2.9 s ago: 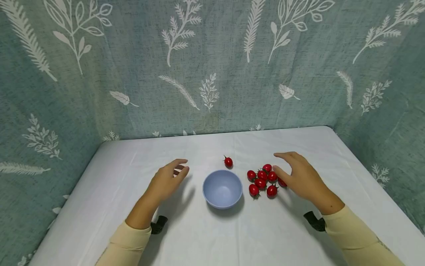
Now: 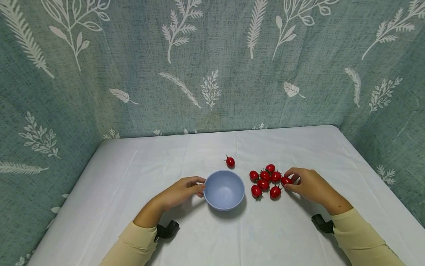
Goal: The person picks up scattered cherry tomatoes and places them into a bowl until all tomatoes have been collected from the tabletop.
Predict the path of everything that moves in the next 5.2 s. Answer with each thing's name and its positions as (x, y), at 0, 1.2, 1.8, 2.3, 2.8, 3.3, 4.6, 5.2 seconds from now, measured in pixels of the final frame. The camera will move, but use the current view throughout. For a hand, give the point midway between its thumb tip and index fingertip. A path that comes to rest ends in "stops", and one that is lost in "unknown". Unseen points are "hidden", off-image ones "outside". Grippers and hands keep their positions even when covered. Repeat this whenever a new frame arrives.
red cherry tomato: (287, 182) (287, 176) (285, 176) (283, 176) (280, 178) (277, 179) (257, 180) (244, 183)
right hand: (278, 182) (279, 177) (276, 176) (273, 176) (270, 177) (269, 178) (251, 181) (237, 185)

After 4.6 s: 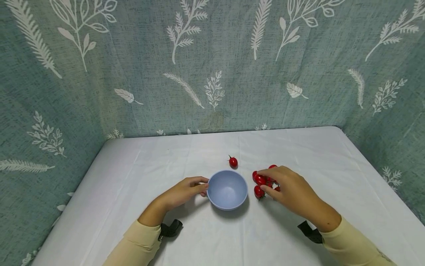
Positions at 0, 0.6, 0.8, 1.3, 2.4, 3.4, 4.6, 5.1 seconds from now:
red cherry tomato: (261, 180) (248, 183) (243, 183) (234, 184) (220, 187) stops
right hand: (254, 181) (240, 184) (236, 185) (226, 186) (214, 188) (212, 193) (212, 190) (215, 187)

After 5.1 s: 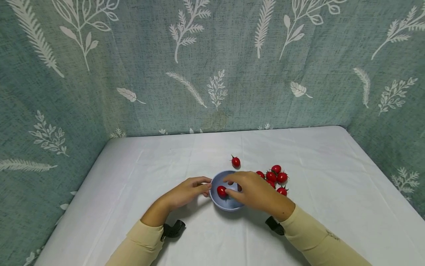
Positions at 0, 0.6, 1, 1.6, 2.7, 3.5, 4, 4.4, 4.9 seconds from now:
right hand: (218, 187) (234, 182) (240, 173) (238, 161) (230, 161) (228, 163) (229, 164) (229, 165) (234, 162)

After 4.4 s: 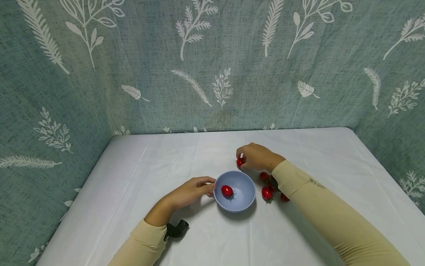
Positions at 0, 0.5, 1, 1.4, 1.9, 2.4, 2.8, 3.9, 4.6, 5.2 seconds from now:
red cherry tomato: (240, 163) (245, 159) (250, 160) (250, 167) (247, 174) (243, 181) (237, 185) (231, 193) (232, 192) (233, 187)
right hand: (234, 165) (239, 162) (243, 163) (244, 170) (241, 177) (237, 182) (232, 187) (218, 197) (217, 198) (226, 190)

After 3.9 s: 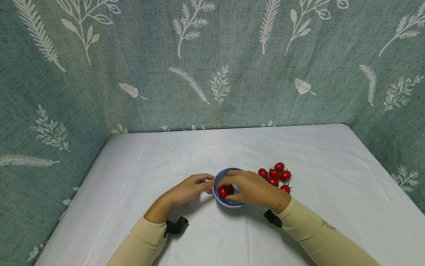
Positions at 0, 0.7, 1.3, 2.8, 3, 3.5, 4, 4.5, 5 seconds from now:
right hand: (216, 194) (216, 195) (225, 187) (267, 173) (270, 172) (278, 171) (279, 174) stops

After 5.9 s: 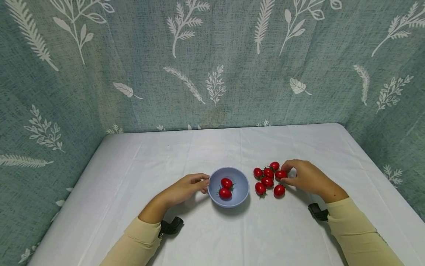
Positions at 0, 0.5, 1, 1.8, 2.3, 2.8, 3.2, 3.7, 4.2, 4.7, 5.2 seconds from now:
red cherry tomato: (281, 175) (280, 171) (276, 171) (270, 172) (266, 176) (261, 178) (255, 180) (244, 181) (233, 181) (224, 182) (220, 182)
right hand: (275, 177) (274, 173) (269, 172) (264, 173) (260, 177) (255, 180) (251, 182) (239, 183) (228, 183) (219, 183) (215, 183)

